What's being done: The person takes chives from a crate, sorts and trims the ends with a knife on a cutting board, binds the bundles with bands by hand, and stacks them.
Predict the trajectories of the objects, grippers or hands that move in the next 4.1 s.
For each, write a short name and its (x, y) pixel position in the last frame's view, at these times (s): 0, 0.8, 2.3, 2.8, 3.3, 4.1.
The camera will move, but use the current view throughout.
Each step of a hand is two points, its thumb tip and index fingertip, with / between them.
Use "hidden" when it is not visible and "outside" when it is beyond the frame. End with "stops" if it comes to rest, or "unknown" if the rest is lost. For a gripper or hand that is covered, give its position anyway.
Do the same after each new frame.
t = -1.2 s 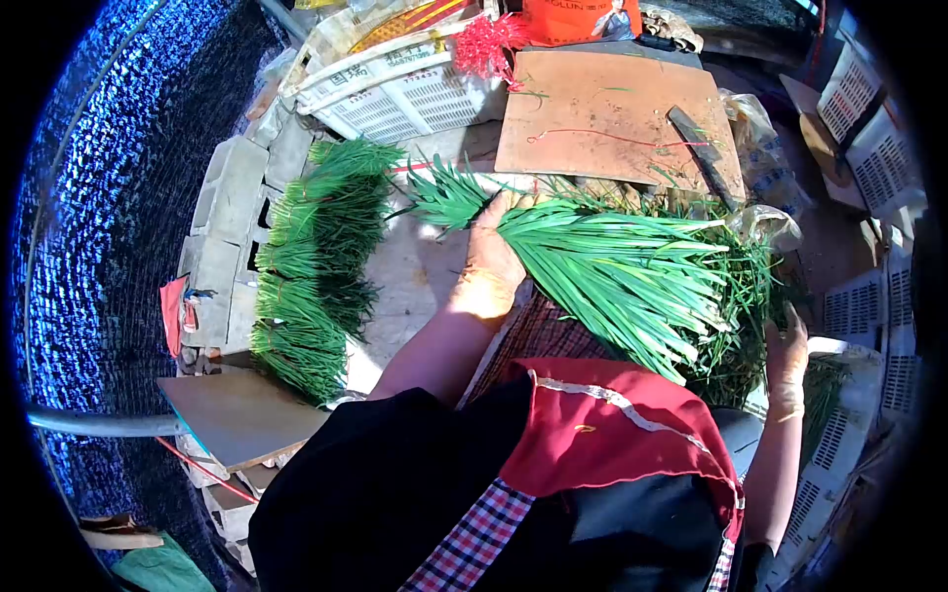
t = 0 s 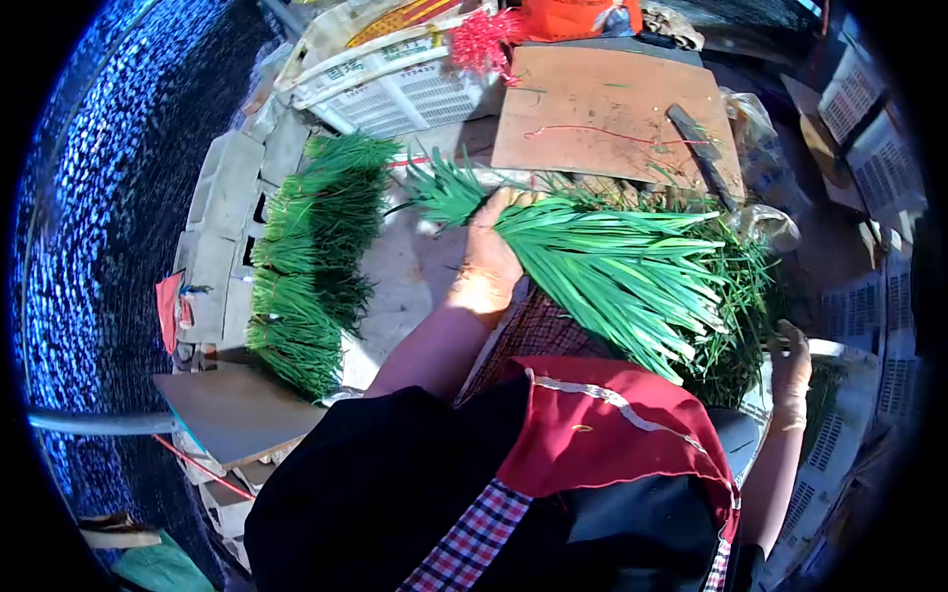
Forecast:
bunch of long green chives: (578, 256) (584, 251) (790, 31) (843, 62) (852, 72) (878, 169)
right hand: (783, 325)/(787, 313) (752, 303)/(757, 305) (732, 356)/(771, 309) (730, 349)/(701, 346) (800, 266)/(811, 247) (824, 261)/(857, 153)

